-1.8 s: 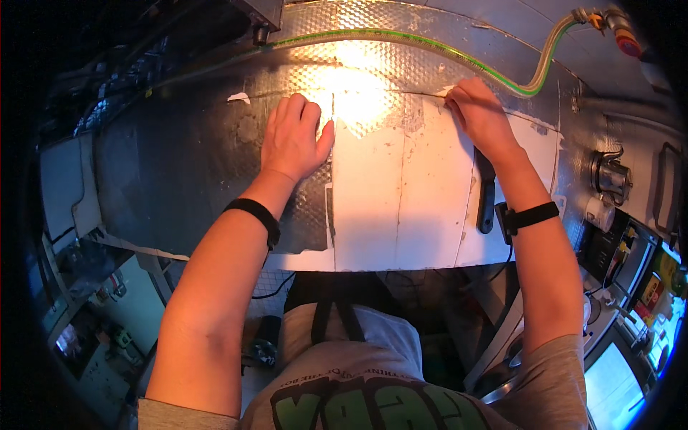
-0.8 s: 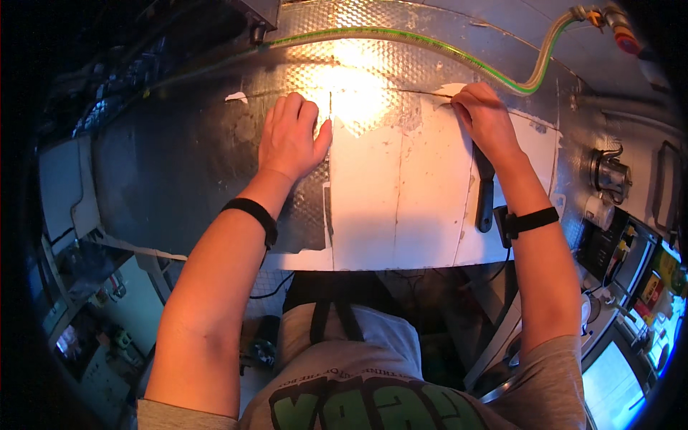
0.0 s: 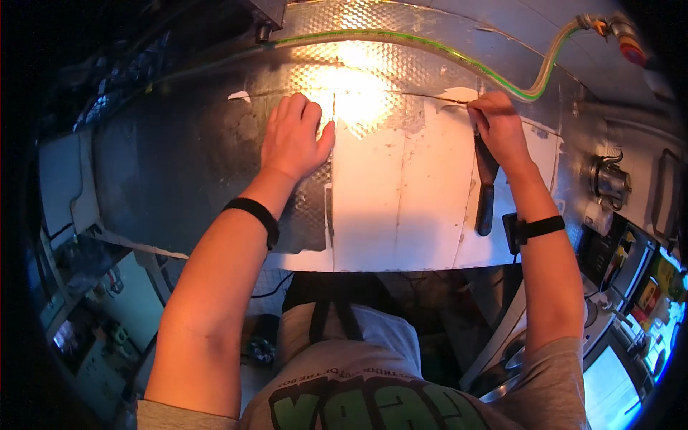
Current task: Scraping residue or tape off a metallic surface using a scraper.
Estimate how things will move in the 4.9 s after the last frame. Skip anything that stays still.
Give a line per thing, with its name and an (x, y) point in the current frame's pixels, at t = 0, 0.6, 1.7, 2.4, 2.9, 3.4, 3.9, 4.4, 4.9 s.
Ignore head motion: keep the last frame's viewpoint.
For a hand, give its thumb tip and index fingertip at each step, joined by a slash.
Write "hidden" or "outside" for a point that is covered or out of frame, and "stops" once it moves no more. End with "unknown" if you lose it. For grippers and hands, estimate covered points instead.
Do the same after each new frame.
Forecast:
right hand: (472, 110)/(474, 105) (461, 106)/(464, 102) (464, 108)/(467, 104) (464, 111)/(469, 106) (467, 109)/(472, 106) (481, 119)/(485, 112) (468, 105)/(470, 105) (483, 106)/(487, 106) (494, 206)/(493, 206)

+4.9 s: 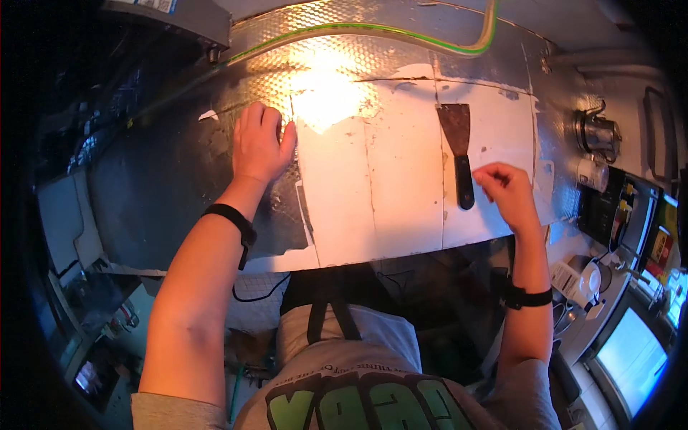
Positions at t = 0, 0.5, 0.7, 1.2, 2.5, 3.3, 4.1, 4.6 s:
rusty scraper with black handle: (460, 153) (460, 153) (460, 153) (470, 131) (467, 72) (440, 68) (433, 68) (462, 74)
right hand: (473, 177)/(473, 177) (475, 262)/(481, 263) (484, 248)/(489, 251) (474, 158)/(478, 130) (499, 88)/(484, 66) (478, 83)/(460, 63) (473, 83)/(454, 63) (494, 94)/(478, 69)

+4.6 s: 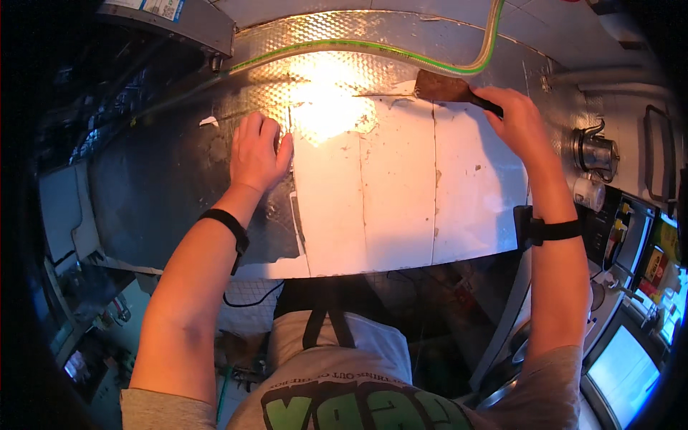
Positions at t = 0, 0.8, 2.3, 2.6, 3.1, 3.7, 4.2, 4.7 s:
rusty scraper with black handle: (460, 92) (467, 89) (434, 86) (413, 88) (423, 87) (479, 102) (452, 106) (480, 110)
right hand: (491, 112)/(477, 87) (496, 102)/(482, 81) (472, 103)/(455, 82) (461, 106)/(443, 82) (457, 100)/(440, 79) (500, 124)/(492, 98) (483, 121)/(468, 99) (447, 110)/(436, 94)

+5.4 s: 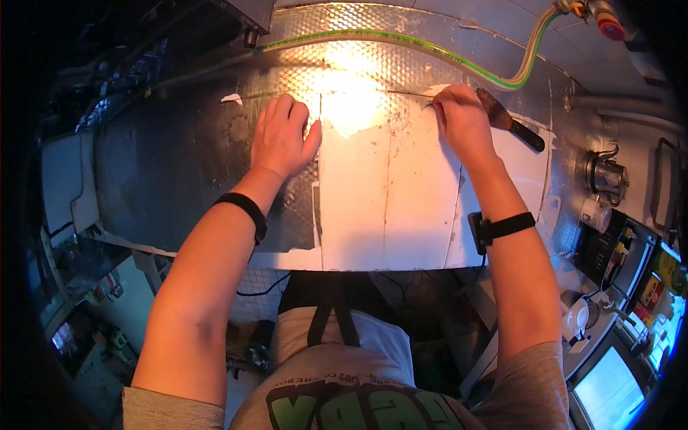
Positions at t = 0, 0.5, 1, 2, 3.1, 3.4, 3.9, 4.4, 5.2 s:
rusty scraper with black handle: (507, 121) (507, 121) (507, 121) (507, 121) (507, 121) (511, 124) (481, 123) (472, 118) (471, 116)
small foil scrap: (429, 104) (429, 109) (427, 108) (443, 133) hidden hidden hidden hidden hidden
right hand: (439, 106)/(438, 102) (440, 113)/(438, 106) (439, 119)/(436, 112) (448, 136)/(447, 135) (515, 203)/(520, 191) (512, 144)/(518, 120) (493, 144)/(484, 123) (486, 142)/(469, 122) (483, 135)/(471, 122)

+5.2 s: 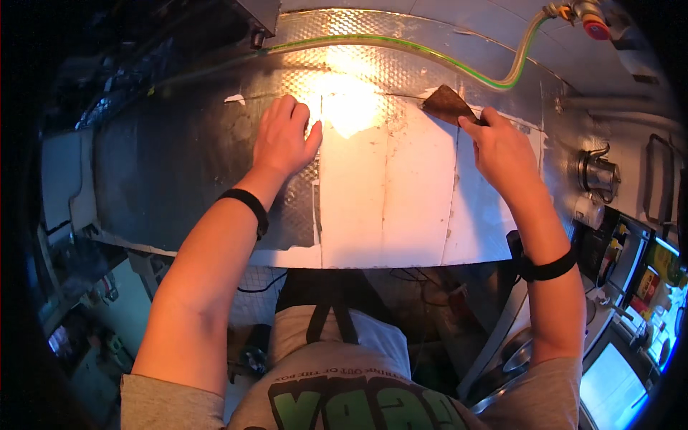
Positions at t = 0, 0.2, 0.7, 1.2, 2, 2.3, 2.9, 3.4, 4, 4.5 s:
rusty scraper with black handle: (466, 115) (460, 114) (461, 115) (469, 122) (462, 120) (462, 119) (464, 119) (464, 121) (470, 161) (499, 151)
right hand: (477, 135)/(466, 123) (471, 137)/(461, 124) (466, 133)/(464, 129) (476, 140)/(470, 133) (466, 136)/(464, 131) (468, 135)/(466, 130) (470, 137)/(466, 130) (469, 136)/(467, 133) (483, 180)/(470, 167) (512, 169)/(501, 152)

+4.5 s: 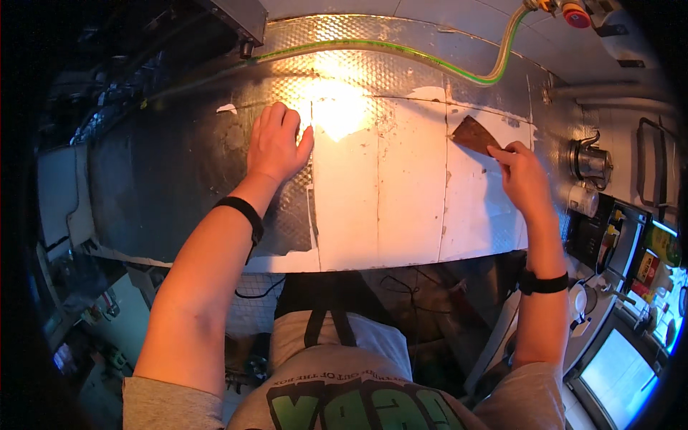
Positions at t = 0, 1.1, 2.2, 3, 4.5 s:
rusty scraper with black handle: (489, 145) (474, 145) (470, 141) (470, 143) (475, 145)
right hand: (503, 163)/(492, 147) (468, 161)/(469, 152) (463, 156)/(467, 142) (463, 154)/(464, 152) (467, 154)/(471, 153)

